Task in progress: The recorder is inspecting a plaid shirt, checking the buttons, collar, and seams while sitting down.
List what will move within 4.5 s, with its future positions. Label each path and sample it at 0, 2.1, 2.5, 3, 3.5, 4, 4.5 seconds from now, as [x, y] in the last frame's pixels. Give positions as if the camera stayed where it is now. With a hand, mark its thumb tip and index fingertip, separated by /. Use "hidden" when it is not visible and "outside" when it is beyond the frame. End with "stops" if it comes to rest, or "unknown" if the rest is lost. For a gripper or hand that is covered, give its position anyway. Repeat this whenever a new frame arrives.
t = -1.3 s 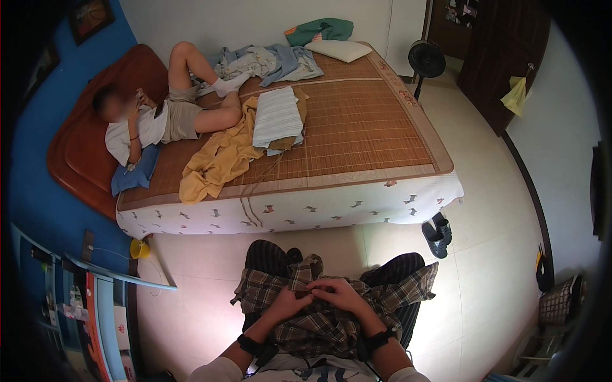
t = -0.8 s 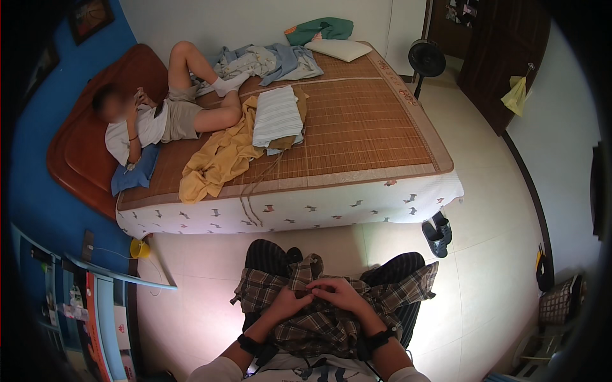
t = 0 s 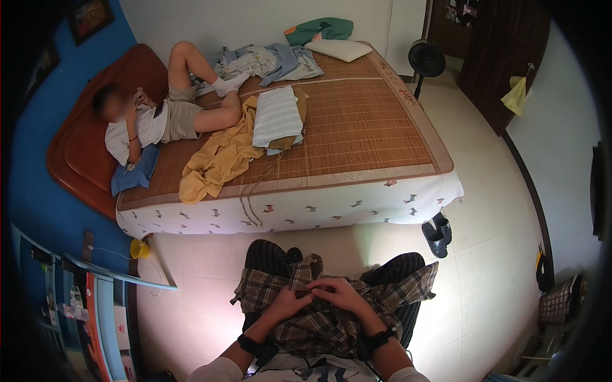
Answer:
left hand: [312, 295]/[313, 286] [312, 295]/[312, 287] [312, 296]/[312, 287] [312, 296]/[313, 288] [311, 296]/[307, 289] [312, 299]/[309, 289] [310, 295]/[300, 286]
right hand: [314, 292]/[309, 286] [314, 292]/[308, 286] [314, 292]/[309, 287] [314, 293]/[308, 288] [327, 283]/[321, 277] [319, 299]/[302, 288] [322, 292]/[313, 285]

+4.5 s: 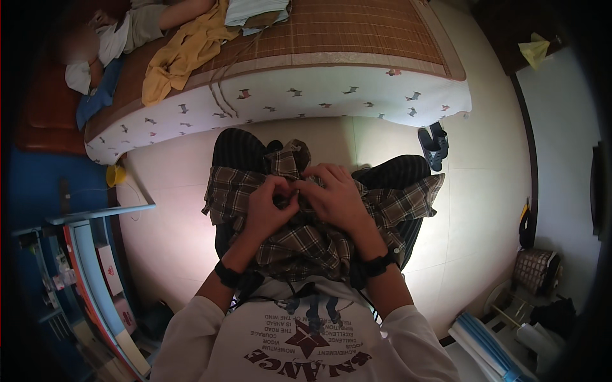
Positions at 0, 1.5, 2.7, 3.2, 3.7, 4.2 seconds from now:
brown plaid shirt: [304, 227] [304, 227] [303, 227] [300, 226] [291, 209] [294, 197]
left hand: [295, 197]/[283, 185] [293, 189]/[297, 181] [294, 193]/[295, 185] [292, 183]/[291, 177] [220, 60]/[206, 60] [228, 53]/[208, 54]
right hand: [310, 194]/[299, 184] [310, 190]/[310, 181] [309, 192]/[307, 183] [305, 191]/[305, 182] [303, 194]/[304, 189] [309, 185]/[312, 184]

